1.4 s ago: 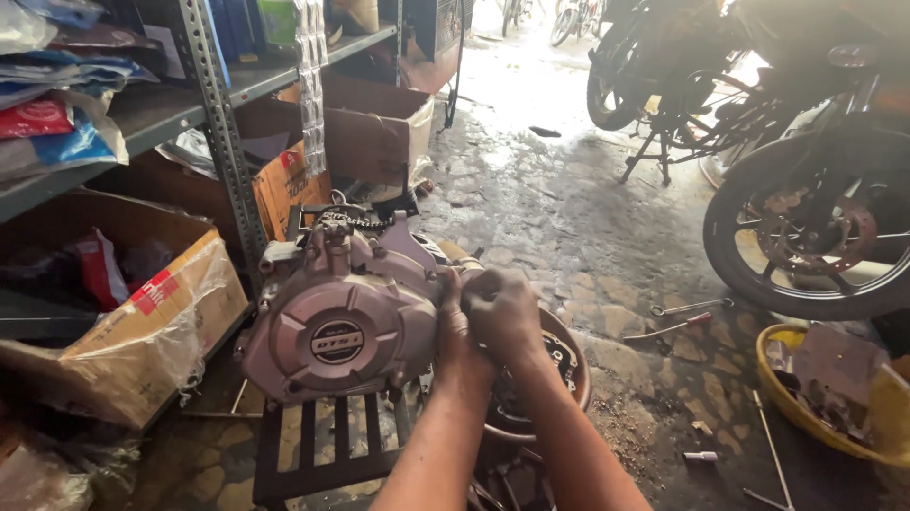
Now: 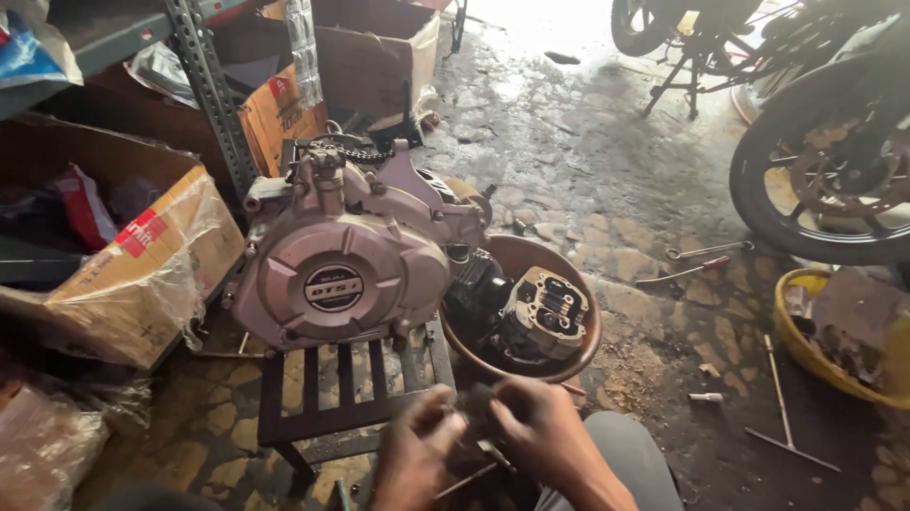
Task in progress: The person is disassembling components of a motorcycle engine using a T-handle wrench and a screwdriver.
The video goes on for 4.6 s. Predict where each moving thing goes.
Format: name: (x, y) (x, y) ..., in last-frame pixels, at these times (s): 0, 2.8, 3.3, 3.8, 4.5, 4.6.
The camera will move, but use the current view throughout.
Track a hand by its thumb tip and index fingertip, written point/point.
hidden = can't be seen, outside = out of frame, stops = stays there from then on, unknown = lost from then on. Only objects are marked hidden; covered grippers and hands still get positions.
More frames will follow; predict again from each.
T-handle socket wrench: hidden (549, 281) (545, 267) (557, 329) (567, 343) (581, 345)
left hand: (461, 424)/(456, 391) (842, 197)/(796, 314) (534, 359)/(602, 339) unknown

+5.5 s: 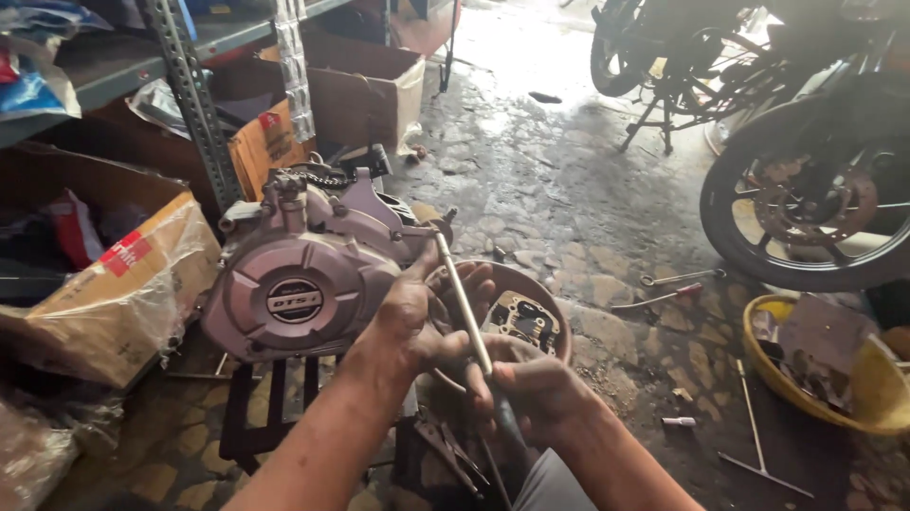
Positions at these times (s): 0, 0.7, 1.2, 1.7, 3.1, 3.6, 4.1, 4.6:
T-handle socket wrench: (479, 348) (487, 351) (490, 338) (491, 351) (488, 331) (497, 341) (512, 344) (513, 355)
left hand: (445, 245)/(474, 264) (441, 241)/(470, 251) (444, 242)/(465, 263) (459, 280)/(472, 288) (664, 328)/(594, 370) unknown
right hand: (515, 366)/(453, 352) (521, 374)/(455, 348) (521, 334)/(466, 346) (516, 439)/(517, 387) unknown

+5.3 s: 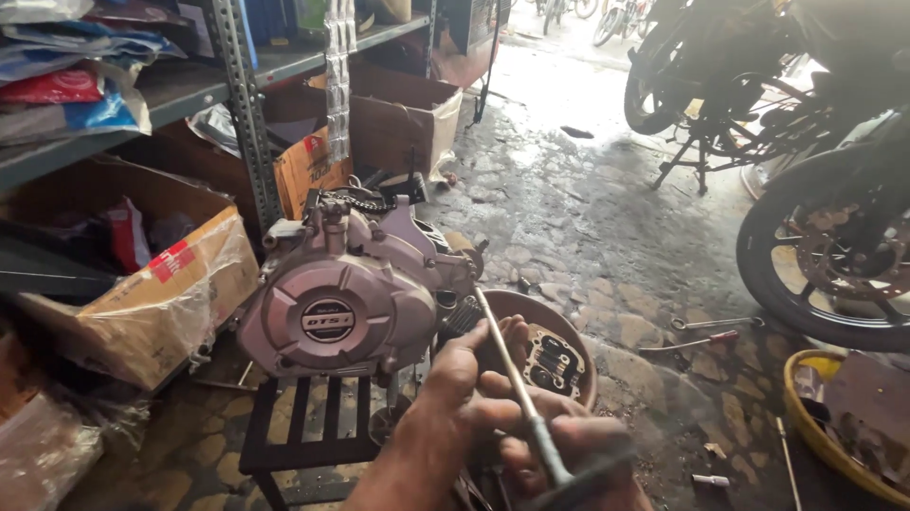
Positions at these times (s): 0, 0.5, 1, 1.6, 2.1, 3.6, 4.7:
T-handle socket wrench: (523, 397) (511, 394) (522, 413) (516, 405) (551, 406) hidden hidden
left hand: (483, 315)/(507, 326) (473, 303)/(499, 325) (484, 299)/(497, 323) (468, 291)/(491, 302) (474, 290)/(484, 300) (398, 444)/(396, 467) (416, 392)/(419, 409)
right hand: (554, 405)/(498, 388) (543, 401)/(492, 394) (560, 408)/(491, 398) (554, 418)/(497, 405) (593, 398)/(489, 378) (490, 507)/(487, 485) (477, 280)/(477, 269)

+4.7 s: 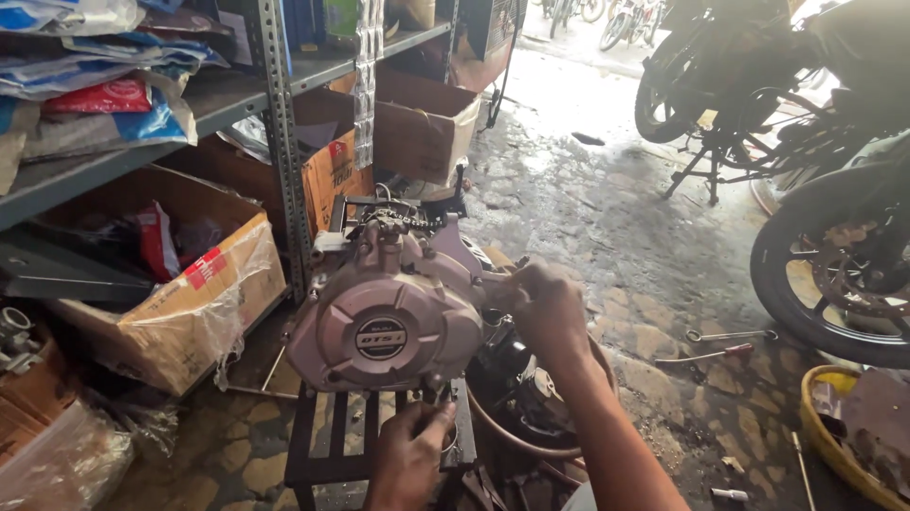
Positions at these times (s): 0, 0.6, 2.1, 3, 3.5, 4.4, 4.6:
left hand: (449, 406)/(451, 424) (403, 447)/(413, 418) (362, 405)/(363, 409) (293, 392)/(303, 407) (258, 415)/(292, 414) (266, 295)/(281, 327) (312, 296)/(300, 334)
right hand: (513, 292)/(512, 281) (465, 429)/(465, 425) (471, 411)/(468, 391) (474, 294)/(475, 298) (447, 257)/(446, 263) (415, 285)/(438, 281) (416, 282)/(445, 261)

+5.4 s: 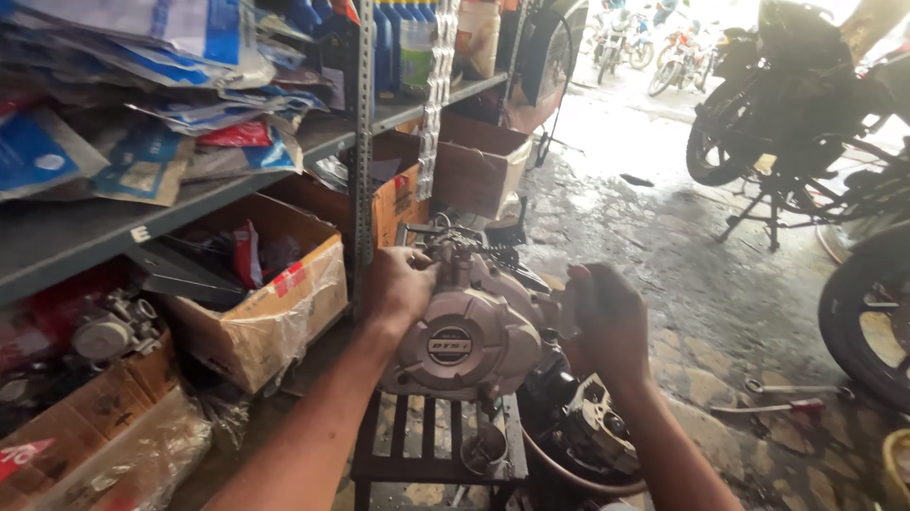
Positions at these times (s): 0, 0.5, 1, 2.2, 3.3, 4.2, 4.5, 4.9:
silver triangular metal bracket: (572, 305) (562, 461) (544, 459) (500, 449) (491, 466) (444, 477) (447, 482) (456, 468)
left hand: (447, 267)/(435, 267) (454, 253)/(439, 268) (452, 246)/(434, 254) (476, 397)/(511, 429) (478, 415)/(513, 433) (451, 426)/(456, 447) (455, 441)/(454, 435) (458, 410)/(463, 431)
right hand: (559, 292)/(565, 271) (575, 425)/(554, 427) (557, 422)/(535, 428) (522, 409)/(501, 402) (502, 443)/(483, 439) (552, 430)/(540, 440) (506, 412)/(515, 436) (506, 431)/(517, 446)

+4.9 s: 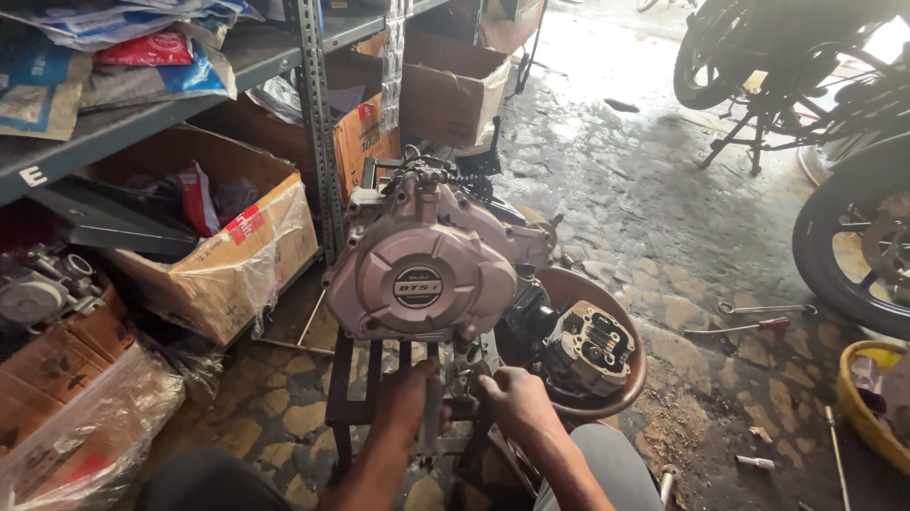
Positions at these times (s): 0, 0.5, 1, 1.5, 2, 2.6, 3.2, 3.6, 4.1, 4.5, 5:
silver triangular metal bracket: (429, 419) hidden hidden hidden (563, 401) (565, 417) (568, 400) (549, 352) (534, 339) hidden hidden
small steel cup of bolts: (462, 393) (503, 402) (555, 398) (572, 428) (569, 431) (570, 426) (570, 410) (549, 359) (536, 345) hidden hidden
left hand: (431, 359)/(437, 380) (486, 401)/(476, 438) (531, 395)/(530, 422) (555, 413)/(538, 425) (554, 377)/(553, 365) (573, 426)/(561, 395) (571, 401)/(549, 371) (548, 348)/(528, 332) (531, 323)/(515, 320) (552, 325)/(537, 317) (547, 360)/(535, 332)
right hand: (481, 378)/(493, 392) (559, 338)/(544, 360) (585, 363)/(569, 353) (587, 412)/(568, 396) (587, 416)/(574, 404) (591, 412)/(591, 407) (596, 422)/(602, 388) (667, 393)/(661, 386) (708, 452)/(696, 448) (694, 429)/(681, 423) (605, 374)/(610, 345)

